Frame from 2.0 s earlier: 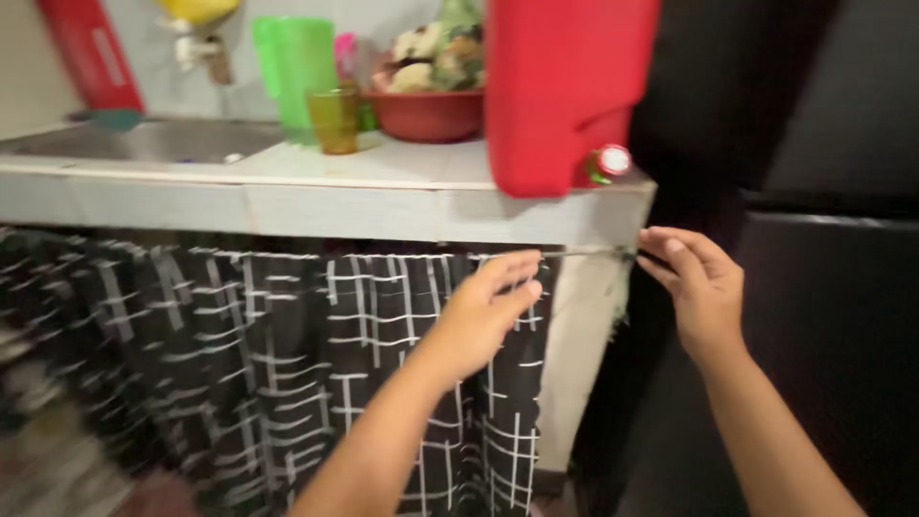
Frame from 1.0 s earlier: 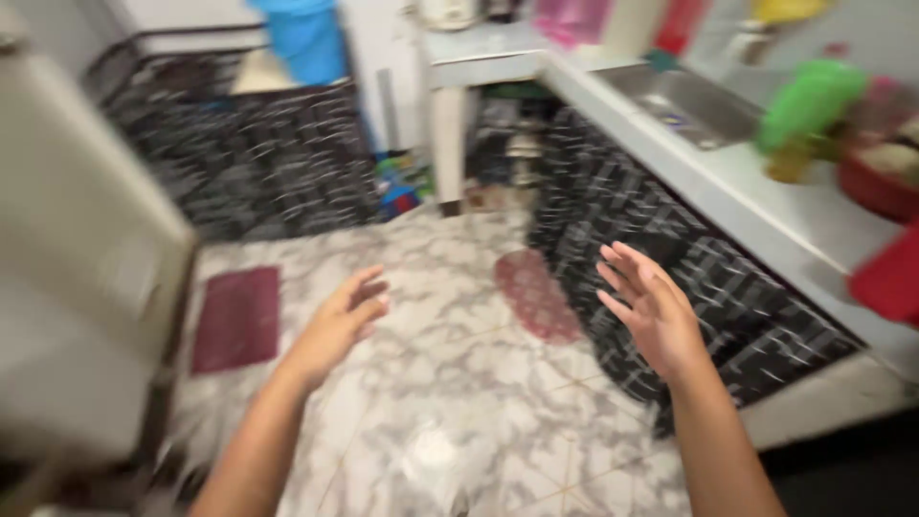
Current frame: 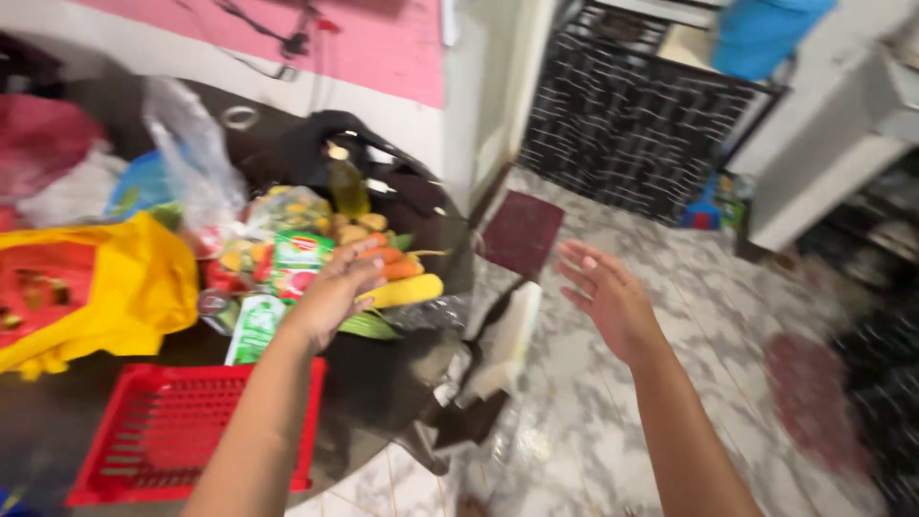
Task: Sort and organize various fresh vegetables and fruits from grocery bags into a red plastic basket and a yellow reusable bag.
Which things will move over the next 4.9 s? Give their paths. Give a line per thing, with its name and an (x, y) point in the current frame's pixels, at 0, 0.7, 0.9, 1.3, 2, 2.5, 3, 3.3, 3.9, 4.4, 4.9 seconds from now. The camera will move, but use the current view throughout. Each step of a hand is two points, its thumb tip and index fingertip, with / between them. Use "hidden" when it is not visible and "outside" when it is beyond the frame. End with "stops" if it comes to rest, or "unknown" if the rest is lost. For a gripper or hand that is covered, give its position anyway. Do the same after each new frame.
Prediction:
red plastic basket: (194, 434) (194, 434) (194, 434) (209, 398) (291, 373) stops
yellow reusable bag: (79, 294) (79, 294) (79, 294) (79, 294) (79, 294) (79, 294) (54, 273) (30, 259) (40, 256) (91, 285) (63, 279)
red plastic bag of mixed vegetables: (36, 290) (36, 290) (36, 290) (36, 290) (36, 290) (36, 290) (19, 260) (16, 261) (29, 258) (88, 277) (62, 273)
left hand: (378, 262)/(381, 244) (267, 278)/(280, 269) (254, 294)/(269, 287) (244, 372)/(244, 364) (299, 329)/(296, 323) (176, 267)/(172, 252) (124, 234)/(128, 223) (97, 227)/(110, 219) (36, 228)/(45, 213) (55, 267)/(77, 235) (44, 271)/(64, 230)
right hand: (591, 266)/(572, 248) (420, 252)/(414, 241) (375, 272)/(377, 261) (336, 334)/(351, 326) (352, 312)/(360, 301) (320, 259)/(327, 252) (230, 225)/(244, 216) (173, 222)/(188, 215) (136, 226)/(165, 211) (154, 265)/(187, 260) (78, 257)/(150, 245)

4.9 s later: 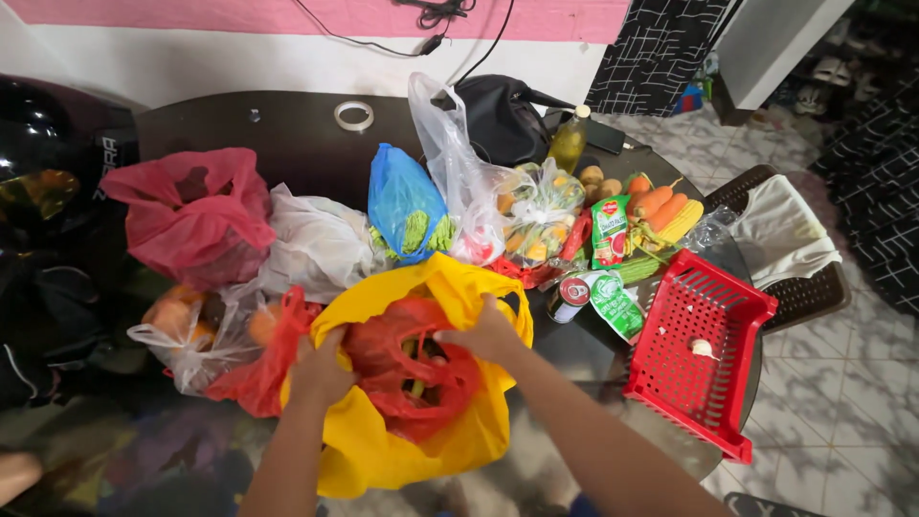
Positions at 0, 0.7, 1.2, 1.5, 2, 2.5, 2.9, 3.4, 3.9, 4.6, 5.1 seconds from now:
yellow reusable bag: (409, 373) (506, 388) (532, 373) stops
red plastic bag of mixed vegetables: (412, 366) (516, 387) (551, 362) (536, 361) (536, 364) (535, 369) stops
red-orange tomato: hidden hidden hidden hidden (515, 349) (512, 360) (520, 340) (533, 310) (689, 291) (707, 376) (694, 390)
yellow-orange tomato: hidden hidden hidden hidden hidden hidden hidden (531, 358) (698, 339) (685, 378) (668, 395)
left hand: (362, 378)/(342, 324) (454, 373)/(464, 323) (520, 346)/(526, 308) (502, 365)/(490, 362) (502, 330)/(502, 315) (509, 364)/(503, 322) (519, 370)/(503, 310) (551, 341)/(512, 268) (705, 332)/(686, 273) (675, 388)/(691, 372) (670, 406)/(676, 390)
right hand: (441, 338)/(487, 294) (573, 367)/(591, 360) (603, 325)/(623, 297) (545, 369)/(538, 348) (562, 397)/(555, 342) (566, 373)/(560, 317) (570, 358)/(569, 316) (583, 336)/(568, 317) (697, 306)/(673, 298) (709, 365)/(698, 366) (695, 382)/(682, 379)

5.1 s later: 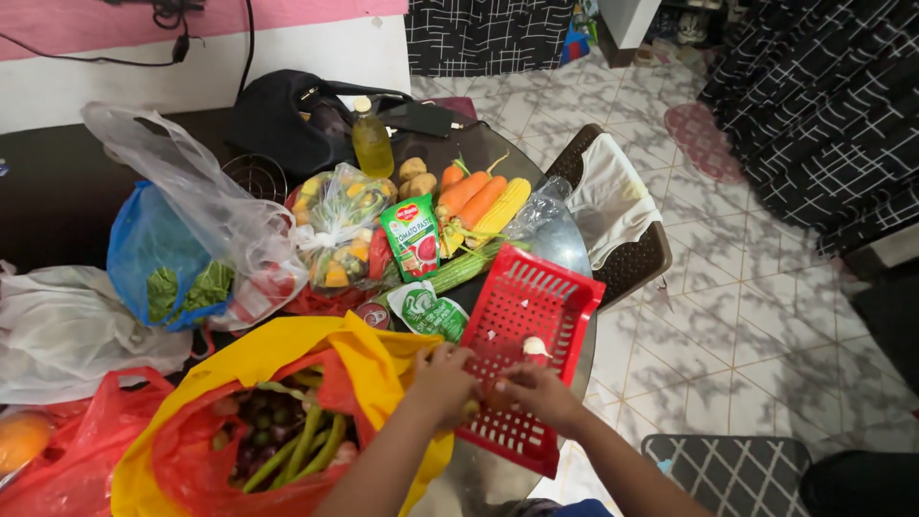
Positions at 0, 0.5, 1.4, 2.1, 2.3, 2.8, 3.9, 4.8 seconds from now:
red plastic bag of mixed vegetables: (273, 438) (273, 438) (273, 438) (286, 416) (289, 412) (294, 405) (312, 405) (312, 405)
red-orange tomato: (498, 395) (501, 410) (482, 411) stops
yellow-orange tomato: (468, 408) (478, 391) (478, 381) stops
bunch of long green chili peppers: (304, 445) (304, 445) (304, 445) (304, 445) (304, 445) (296, 429) (342, 315) (382, 311)
left hand: (468, 421)/(479, 399) (469, 375)/(475, 370) (408, 350)/(416, 337) (250, 417)/(258, 410) (229, 420)/(242, 403) (218, 452)/(231, 387) (263, 386)/(289, 345) (296, 392)/(308, 391)
right hand: (501, 385)/(498, 379) (505, 431)/(508, 401) (493, 371)/(493, 342) (274, 404)/(275, 389) (313, 433)/(298, 406) (306, 452)/(299, 376) (309, 327)/(312, 311) (350, 313)/(356, 298)

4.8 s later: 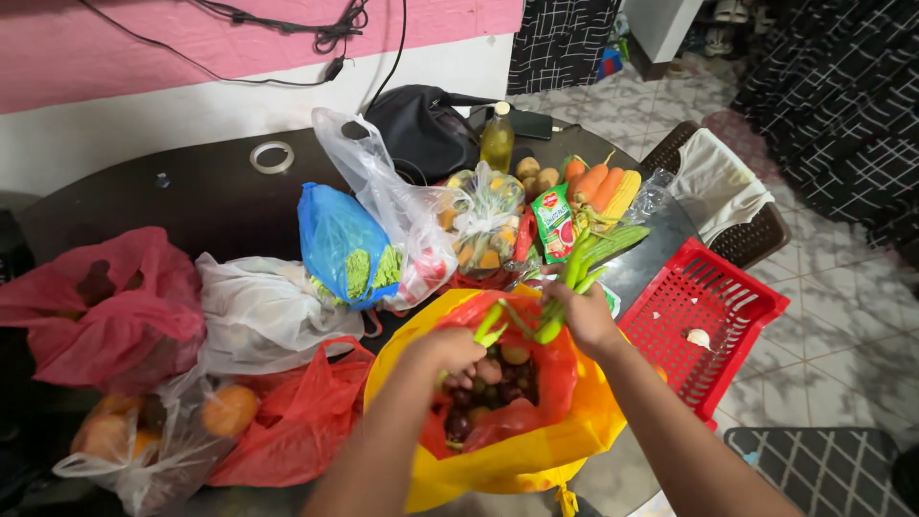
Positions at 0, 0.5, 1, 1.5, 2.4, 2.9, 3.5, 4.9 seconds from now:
bunch of long green chili peppers: (570, 284) (539, 296) (677, 271) (778, 212) (689, 289) (693, 284) (700, 283) (689, 279)
left hand: (479, 365)/(481, 366) (520, 329)/(510, 289) (695, 338)/(637, 241) (771, 270)/(739, 220) (705, 311)/(701, 307) (697, 313)/(698, 316) (679, 308)/(661, 297) (650, 294)/(649, 278)
right hand: (546, 286)/(543, 274) (522, 288)/(512, 288) (662, 261)/(644, 259) (800, 219)/(739, 220) (730, 268)/(724, 238) (721, 287)/(713, 275) (760, 240)/(735, 239) (680, 286)/(678, 273)

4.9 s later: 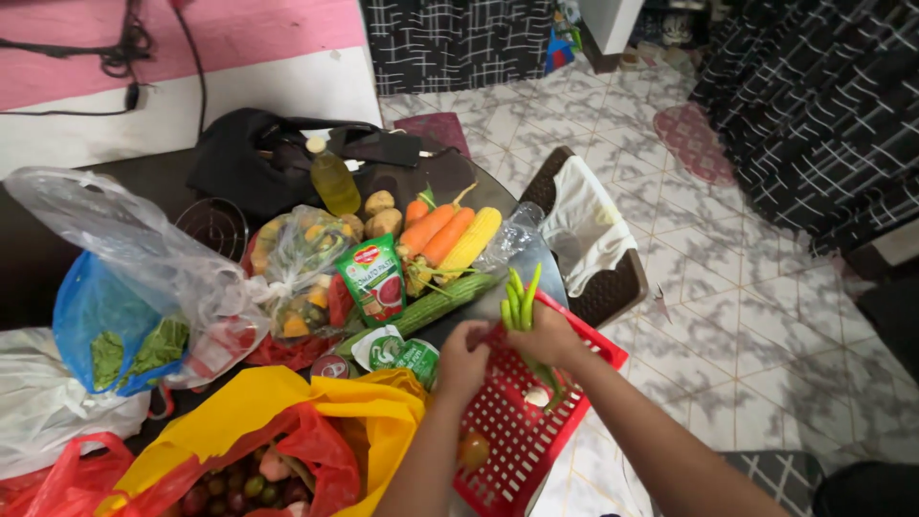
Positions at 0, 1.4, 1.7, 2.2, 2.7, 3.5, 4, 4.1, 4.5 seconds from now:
red plastic bag of mixed vegetables: (258, 474) (258, 474) (280, 442) (267, 441) (255, 467) (220, 488) stops
bunch of long green chili peppers: (528, 323) (458, 296) stops
left hand: (482, 342)/(486, 322) (300, 411)/(307, 408) (227, 447)/(255, 394) outside/(215, 411) outside/(241, 448) (249, 511)/(250, 477) (302, 434)/(301, 415) (291, 461)/(293, 435) (266, 429)/(275, 391)
right hand: (511, 335)/(518, 316) (325, 343)/(307, 350) (267, 447)/(271, 444) (284, 487)/(298, 412) outside/(296, 432) (301, 433)/(303, 428) (301, 394)/(305, 380) (297, 391)/(301, 377) (242, 414)/(242, 402)

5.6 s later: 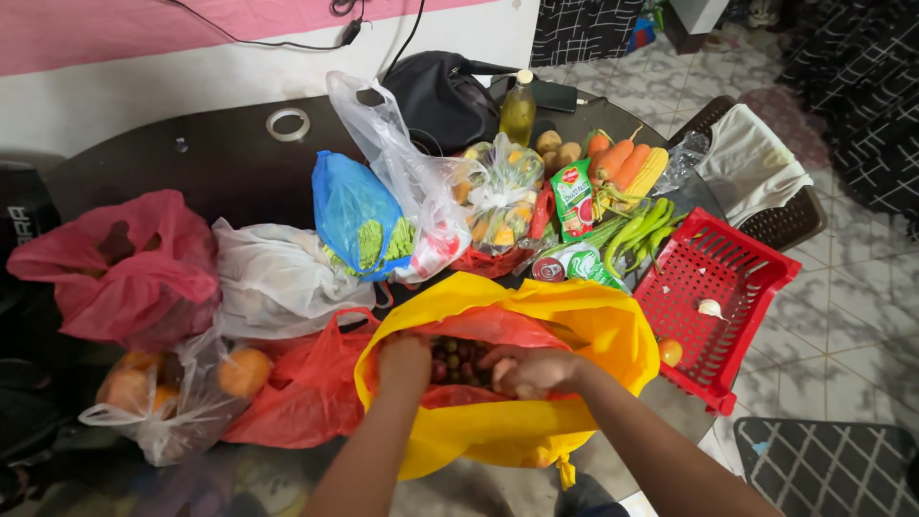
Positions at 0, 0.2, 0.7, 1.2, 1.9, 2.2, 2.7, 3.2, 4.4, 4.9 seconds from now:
handful of white garlic bulbs: (526, 385) (522, 376) (607, 336) (755, 294) (711, 307) (717, 284) (707, 256) stops
left hand: (425, 348)/(420, 331) (434, 344)/(432, 335) (585, 329)/(544, 297) (694, 302)/(670, 276) (656, 318)/(644, 300) (672, 297)/(648, 284) (669, 288)/(674, 284) (677, 322)/(699, 322) (500, 360)/(505, 353) (450, 380)/(451, 378)
right hand: (503, 391)/(484, 371) (497, 373)/(477, 349) (556, 299)/(536, 316) (698, 267)/(676, 288) (693, 310)/(679, 301) (708, 300)/(697, 281) (697, 273)/(696, 261) (703, 294)/(700, 291) (557, 300)/(551, 291) (509, 383)/(491, 369)

